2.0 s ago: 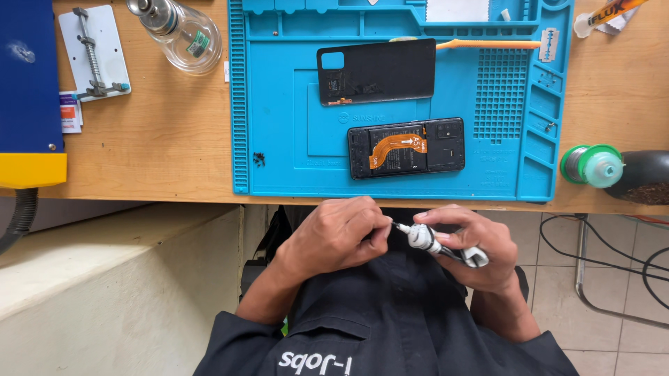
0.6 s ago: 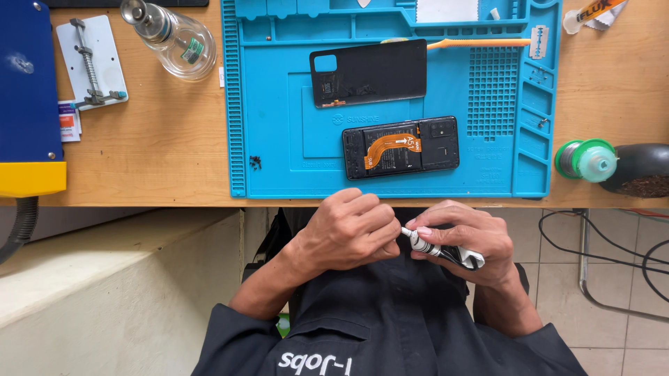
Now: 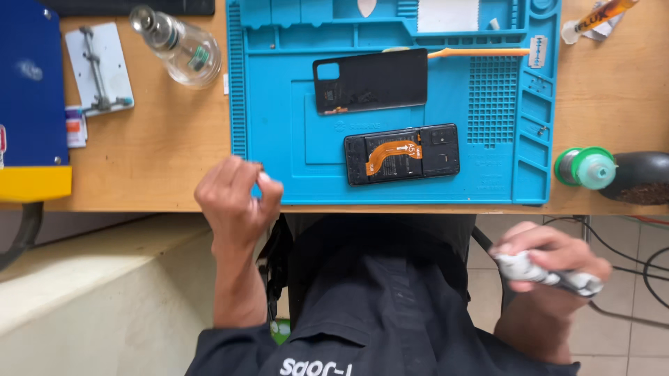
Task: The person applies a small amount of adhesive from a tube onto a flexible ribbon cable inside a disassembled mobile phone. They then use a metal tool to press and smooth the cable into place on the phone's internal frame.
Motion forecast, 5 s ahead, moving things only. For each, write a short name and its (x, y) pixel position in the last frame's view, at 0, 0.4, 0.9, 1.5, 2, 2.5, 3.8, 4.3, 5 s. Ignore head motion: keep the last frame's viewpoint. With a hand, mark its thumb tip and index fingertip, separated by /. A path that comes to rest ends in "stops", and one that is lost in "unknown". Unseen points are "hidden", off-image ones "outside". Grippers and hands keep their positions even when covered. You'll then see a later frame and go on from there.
black and white adhesive tube: (546, 276) (498, 234) (452, 218) (449, 199) (459, 199) (467, 217) (450, 229) (455, 226) (455, 226)
left hand: (257, 171)/(255, 188) (330, 173)/(331, 169) (361, 182)/(364, 181) (360, 160)/(336, 169) (321, 152)/(333, 146) (401, 210)/(416, 199) (408, 227)/(416, 227) (414, 249)/(414, 177) (425, 241)/(423, 235)
right hand: (510, 280)/(526, 256) (465, 247)/(483, 222) (421, 225)/(433, 201) (425, 199)/(437, 178) (432, 200)/(446, 180) (444, 224)/(450, 199) (422, 239)/(428, 215) (428, 239)/(432, 212) (437, 229)/(425, 214)

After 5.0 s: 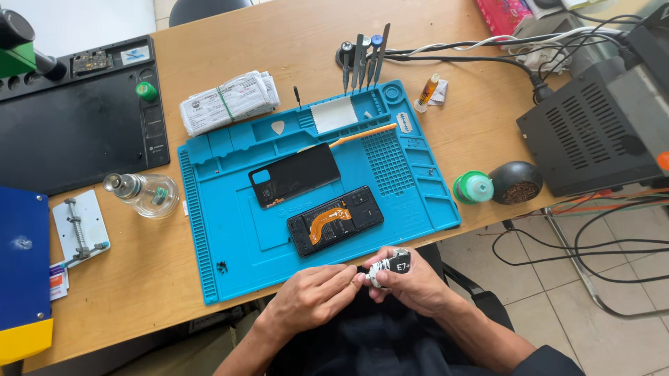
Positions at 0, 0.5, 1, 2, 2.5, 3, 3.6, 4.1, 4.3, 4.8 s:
black and white adhesive tube: (388, 267) (400, 284) (397, 264) (472, 138) (478, 142) stops
left hand: (358, 286)/(357, 282) (365, 291)/(365, 282) (367, 287)/(363, 256) (287, 250)/(287, 237) (285, 246)/(283, 249) (277, 245)/(283, 245) (290, 252)/(281, 252) (204, 260)/(215, 266) (183, 261)/(184, 261) (219, 276)/(216, 263)
right hand: (377, 276)/(369, 266) (381, 303)/(381, 282) (381, 272)/(376, 258) (475, 130)/(482, 127) (417, 135)/(425, 126) (348, 189)/(343, 169) (363, 245)/(352, 199) (360, 227)/(359, 188) (364, 222)/(365, 187) (369, 209)/(372, 180)

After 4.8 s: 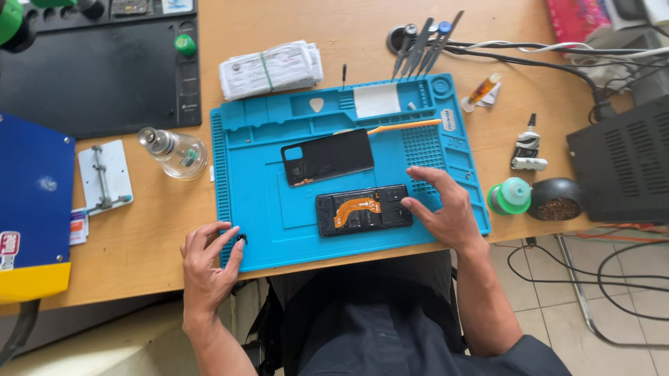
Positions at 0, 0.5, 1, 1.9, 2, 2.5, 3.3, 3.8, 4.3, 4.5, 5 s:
silver precision screwdriver: (405, 49) (405, 49) (405, 49) (405, 49) (405, 49) (405, 49) (410, 57) (530, 160) (496, 182) (500, 179) (458, 178)
left hand: (241, 243)/(240, 229) (295, 238)/(282, 229) (331, 234)/(325, 225) (320, 225)/(315, 214) (322, 225)/(317, 215) (323, 224)/(319, 217) (326, 224)/(324, 222) (326, 224)/(324, 223) (324, 223)/(323, 221) (322, 224)/(322, 221) (334, 229)/(323, 207)
right hand: (404, 199)/(412, 170) (425, 81)/(452, 53) (416, 85)/(442, 47) (421, 92)/(444, 57) (427, 81)/(467, 41) (407, 56)/(433, 20) (395, 68)/(431, 33) (497, 153)/(582, 153) (477, 182)/(532, 174) (480, 179)/(537, 172) (437, 181)/(505, 166)

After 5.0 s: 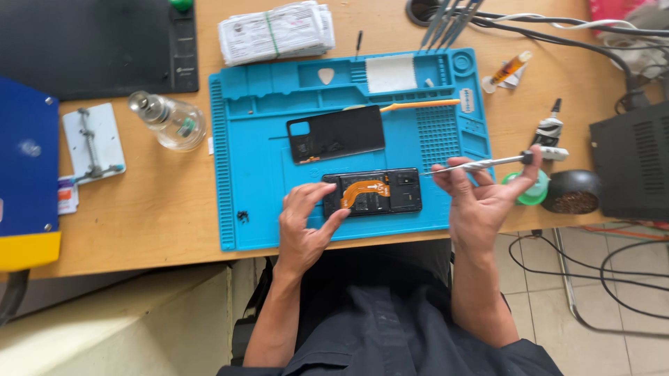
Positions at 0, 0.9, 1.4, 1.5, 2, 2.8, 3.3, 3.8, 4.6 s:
silver precision screwdriver: (483, 164) (401, 179) (401, 182) (402, 182) (400, 182) (401, 181) (379, 187) (376, 189) (337, 200)
left hand: (347, 211)/(336, 188) (353, 203)/(355, 199) (351, 202)/(351, 199) (352, 202)/(352, 199) (350, 203)/(352, 199) (326, 198)/(328, 191) (322, 217)/(323, 212) (331, 219)/(334, 213) (321, 212)/(323, 207)
right hand: (459, 167)/(536, 155) (378, 190)/(447, 150) (378, 191)/(448, 155) (378, 191)/(449, 155) (375, 192)/(445, 156) (374, 192)/(448, 157) (356, 199)/(410, 160) (355, 201)/(403, 162) (332, 207)/(330, 189)

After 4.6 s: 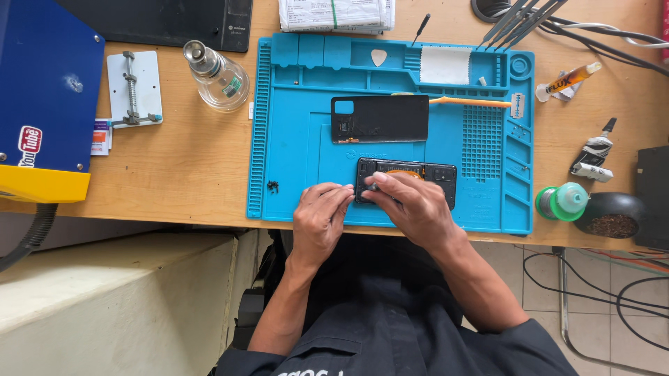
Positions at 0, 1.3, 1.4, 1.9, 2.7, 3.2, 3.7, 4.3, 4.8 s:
silver precision screwdriver: (374, 185) (384, 184) (382, 184) (402, 207) (403, 198) (413, 208) (414, 208) (422, 203) (429, 198)
left hand: (353, 196)/(355, 190) (354, 205)/(353, 200) (353, 206)/(353, 201) (366, 208)/(366, 205) (381, 218)/(384, 212) (376, 211)/(381, 208) (377, 216)/(383, 216) (384, 216)/(387, 212) (359, 187)/(365, 184)
right hand: (366, 192)/(372, 172) (370, 191)/(397, 167) (364, 198)/(385, 167) (371, 204)/(388, 187) (383, 215)/(396, 180) (383, 212)/(404, 186) (385, 217)/(403, 186) (394, 215)/(411, 182) (404, 208)/(423, 173)

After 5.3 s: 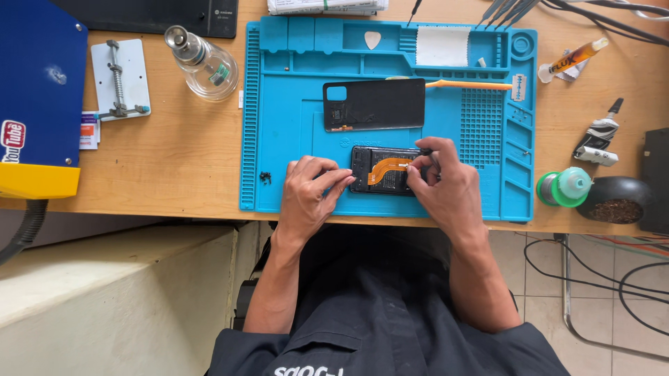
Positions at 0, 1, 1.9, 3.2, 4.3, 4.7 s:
silver precision screwdriver: (429, 165) (443, 157) (418, 203) (386, 189) (343, 186) (353, 180)
left hand: (353, 176)/(352, 175) (350, 179)/(349, 180) (366, 199)/(362, 200) (370, 212)/(347, 189) (367, 202)/(350, 190) (373, 205)/(348, 189)
right hand: (414, 170)/(419, 144) (427, 169)/(429, 137) (391, 207)/(452, 180) (367, 194)/(403, 170) (341, 196)/(332, 173) (355, 185)/(346, 165)

